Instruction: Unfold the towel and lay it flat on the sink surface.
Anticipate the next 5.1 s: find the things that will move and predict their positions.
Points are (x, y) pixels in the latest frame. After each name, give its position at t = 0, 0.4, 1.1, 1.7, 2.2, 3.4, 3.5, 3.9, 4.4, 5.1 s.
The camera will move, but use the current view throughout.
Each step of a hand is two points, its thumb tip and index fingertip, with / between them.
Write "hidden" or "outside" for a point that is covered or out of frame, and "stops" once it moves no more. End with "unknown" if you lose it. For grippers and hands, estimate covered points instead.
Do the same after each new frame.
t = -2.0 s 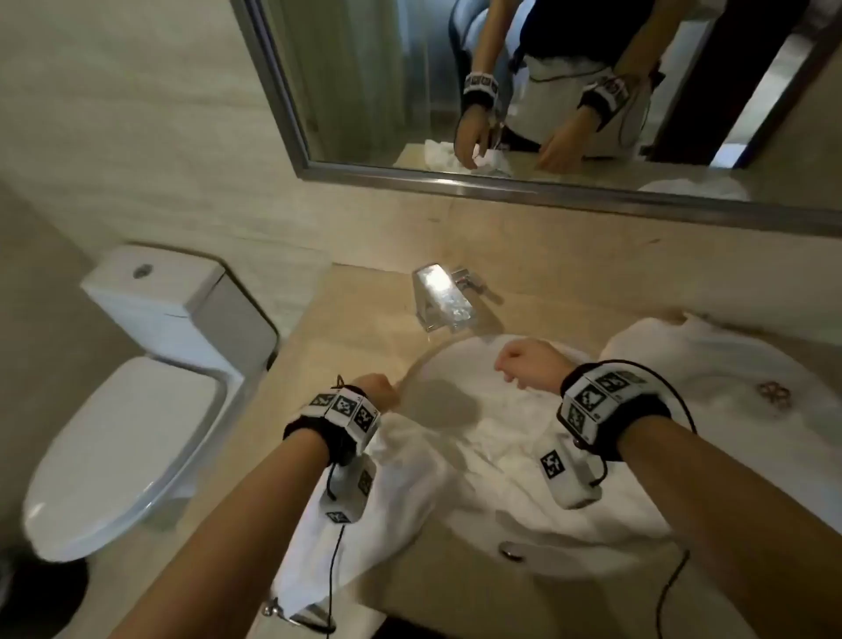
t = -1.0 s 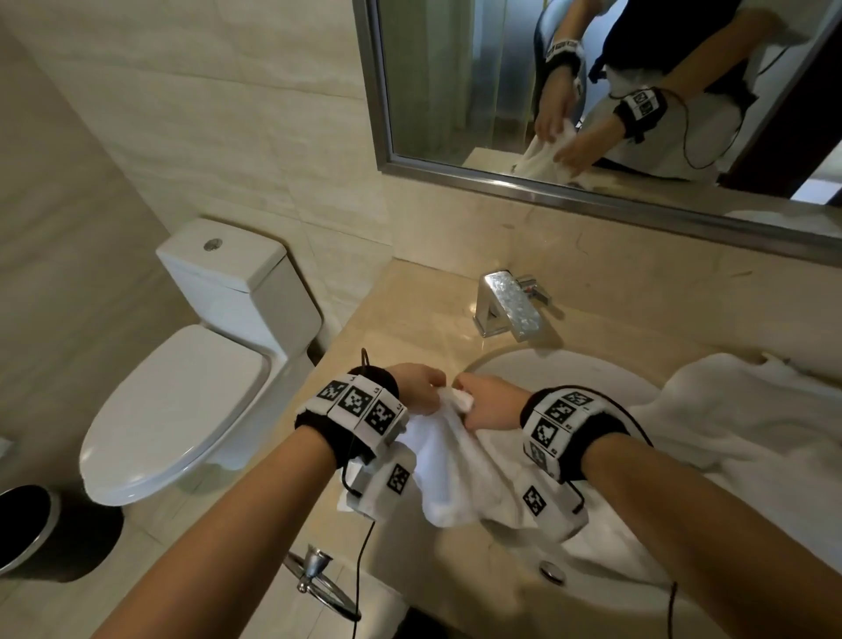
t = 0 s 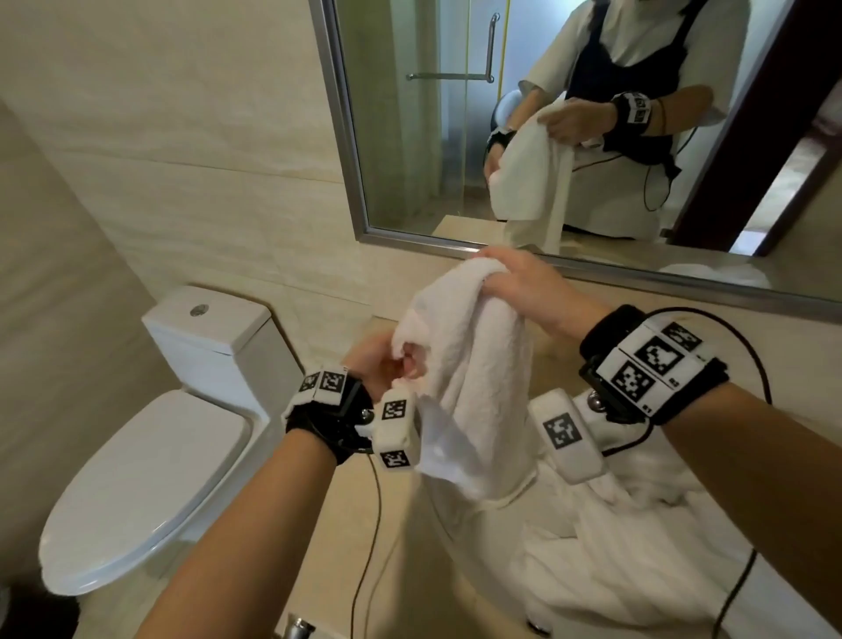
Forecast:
white towel with red flower logo: (476, 395) (438, 415) (479, 430) (485, 429) (465, 426) (359, 452) (357, 432) (386, 445) (401, 459) (384, 473)
left hand: (408, 337)/(413, 341) (419, 261)/(428, 270) (431, 385)/(431, 371) (459, 313)/(458, 292) (397, 281)/(417, 290) (228, 458)/(194, 466) (216, 415)/(195, 429) (292, 444)/(299, 446) (364, 481)/(368, 478) (304, 434)/(315, 431)
right hand: (470, 281)/(456, 271) (437, 308)/(427, 288) (472, 283)/(477, 305) (495, 291)/(485, 296) (470, 290)/(454, 288) (392, 284)/(387, 286) (380, 262)/(370, 263) (394, 343)/(380, 347) (446, 468)/(443, 473) (414, 499)/(397, 508)

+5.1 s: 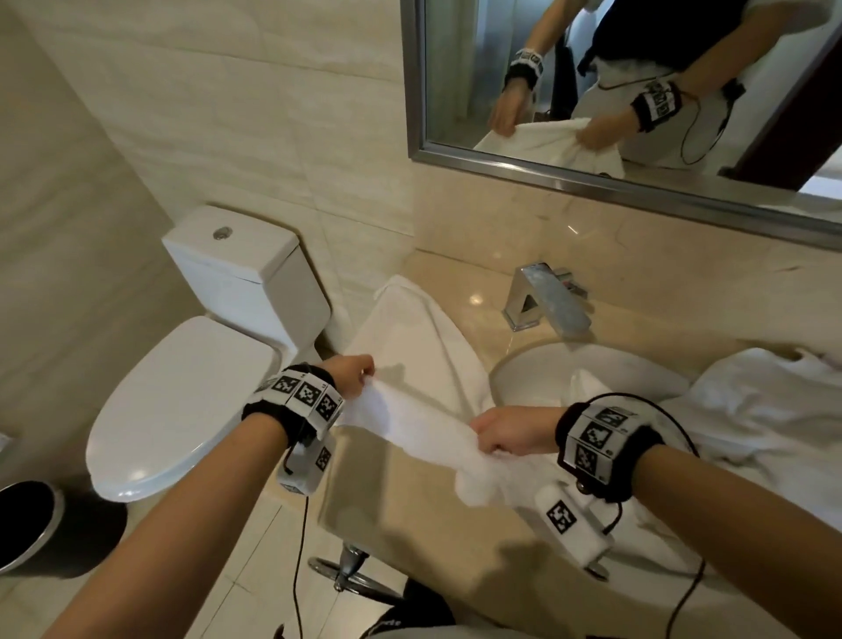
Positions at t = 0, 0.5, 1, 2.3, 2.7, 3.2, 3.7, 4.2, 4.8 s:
white towel with red flower logo: (454, 422) (435, 429) (439, 456) (458, 440) (433, 463) (437, 469) (448, 495) (441, 502) (443, 468)
left hand: (358, 374)/(367, 371) (414, 425)/(429, 472) (402, 501)/(418, 504) (322, 493)/(347, 499) outside outside outside outside (535, 601)/(544, 605)
right hand: (484, 449)/(468, 457) (467, 465)/(437, 461) (489, 471)/(496, 471) (579, 408)/(577, 418) (600, 479)/(605, 468) (599, 452)/(602, 467) (657, 552)/(636, 499) (630, 520)/(628, 483) outside

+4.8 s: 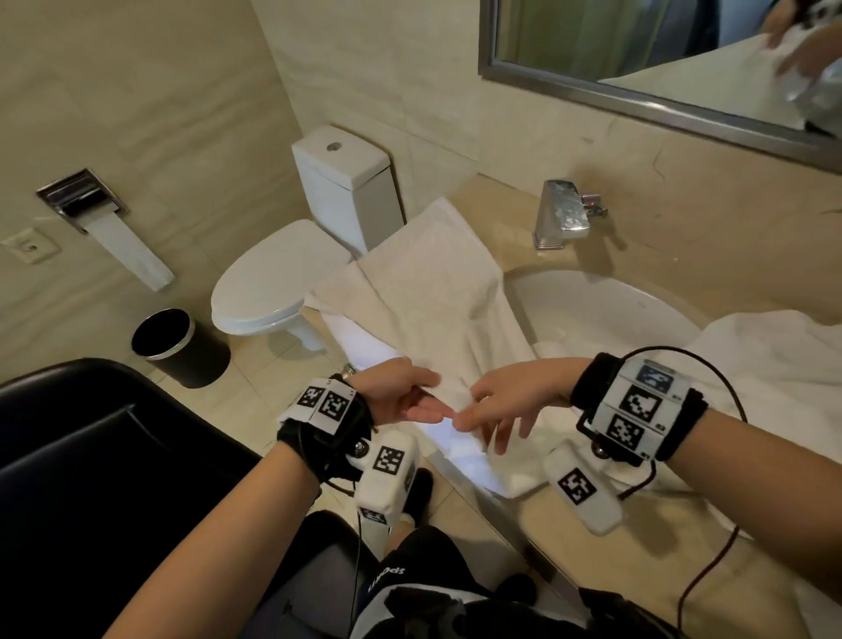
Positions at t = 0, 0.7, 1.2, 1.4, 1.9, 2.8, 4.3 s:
white towel with red flower logo: (441, 349) (453, 365) (476, 353) (476, 353) (476, 353) (456, 354) (449, 380)
left hand: (437, 381)/(448, 397) (374, 325)/(368, 331) (478, 308)/(467, 289) (463, 324)/(466, 313) (396, 287)/(398, 286) (340, 284)/(345, 280) (355, 275)/(344, 276)
right hand: (449, 427)/(469, 440) (571, 450)/(561, 451) (657, 422)/(655, 437) (628, 402)/(635, 416) (487, 312)/(485, 322) (426, 279)/(418, 274) (438, 278)/(437, 281)

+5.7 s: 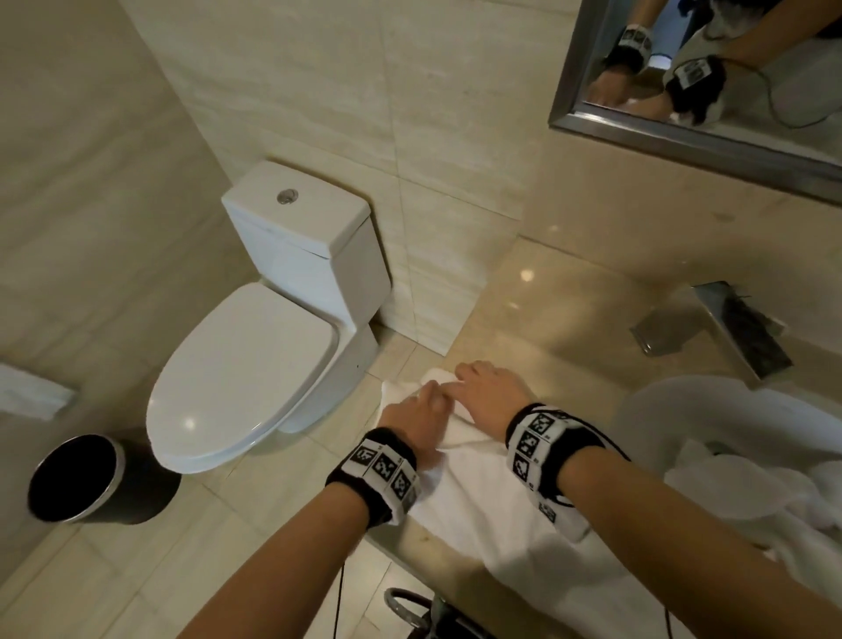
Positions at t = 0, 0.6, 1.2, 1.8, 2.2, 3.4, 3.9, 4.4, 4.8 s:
white towel with red flower logo: (526, 527) (523, 505) (556, 499) (548, 488) (550, 480) (528, 463) (529, 467) (524, 475) (532, 486)
left hand: (440, 448)/(448, 395) (444, 388)/(420, 370) (441, 409)/(455, 353) (443, 370)/(410, 346) (435, 346)/(431, 350) (420, 362)/(397, 378) (390, 368)/(397, 374) (381, 365)/(379, 371) (381, 363)/(378, 353)
right hand: (465, 392)/(440, 378) (488, 413)/(464, 384) (561, 409)/(550, 393) (460, 383)/(472, 353) (453, 382)/(471, 339) (506, 323)/(514, 336) (505, 322)/(517, 328) (514, 331)/(518, 331) (506, 323)/(521, 319)

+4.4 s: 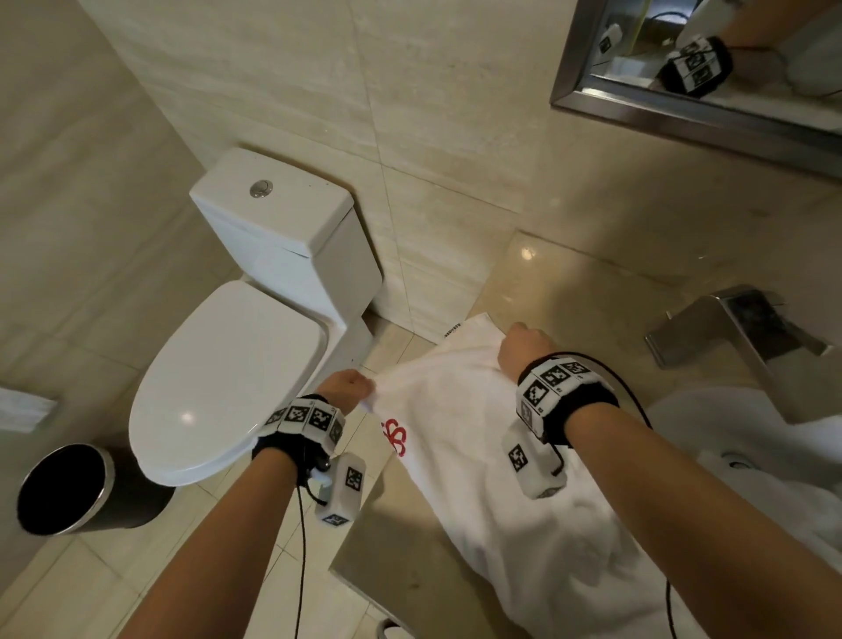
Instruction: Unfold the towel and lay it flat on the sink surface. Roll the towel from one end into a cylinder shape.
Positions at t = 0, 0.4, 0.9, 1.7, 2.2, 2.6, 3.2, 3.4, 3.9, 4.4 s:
white towel with red flower logo: (526, 507) (535, 515) (556, 515) (532, 478) (525, 478) (527, 471) (529, 480) (538, 488) (534, 500) (528, 503)
left hand: (368, 383)/(366, 388) (366, 383)/(364, 370) (459, 417)/(453, 357) (534, 485)/(537, 425) (608, 560)/(622, 507) (619, 594)/(633, 508) outside outside outside outside
right hand: (513, 342)/(519, 341) (504, 334)/(522, 327) (573, 481)/(574, 474) (725, 547)/(721, 527) outside outside outside outside outside outside

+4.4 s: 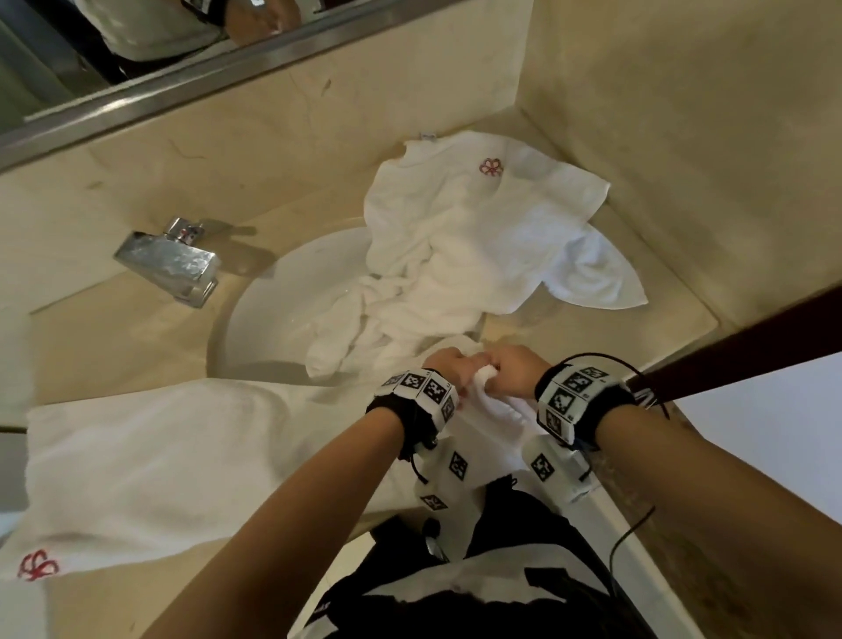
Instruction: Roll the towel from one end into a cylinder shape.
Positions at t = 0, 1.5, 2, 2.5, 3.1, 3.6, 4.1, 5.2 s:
white towel with red flower logo: (283, 455) (275, 451) (271, 456) (269, 458) (343, 437) (343, 437) (323, 431) (315, 430)
left hand: (493, 357)/(479, 373) (502, 348)/(506, 349) (456, 347)/(449, 344) (428, 326)/(437, 332) (148, 432)/(160, 429) (18, 565)/(25, 594) (21, 548)/(18, 552) (60, 611)/(38, 591)
right hand: (488, 387)/(490, 383) (517, 349)/(517, 365) (526, 364)/(542, 378) (526, 354)/(553, 379) (348, 327)/(351, 341) (123, 381)/(124, 392) (45, 413)/(33, 393) (58, 418)/(50, 437)

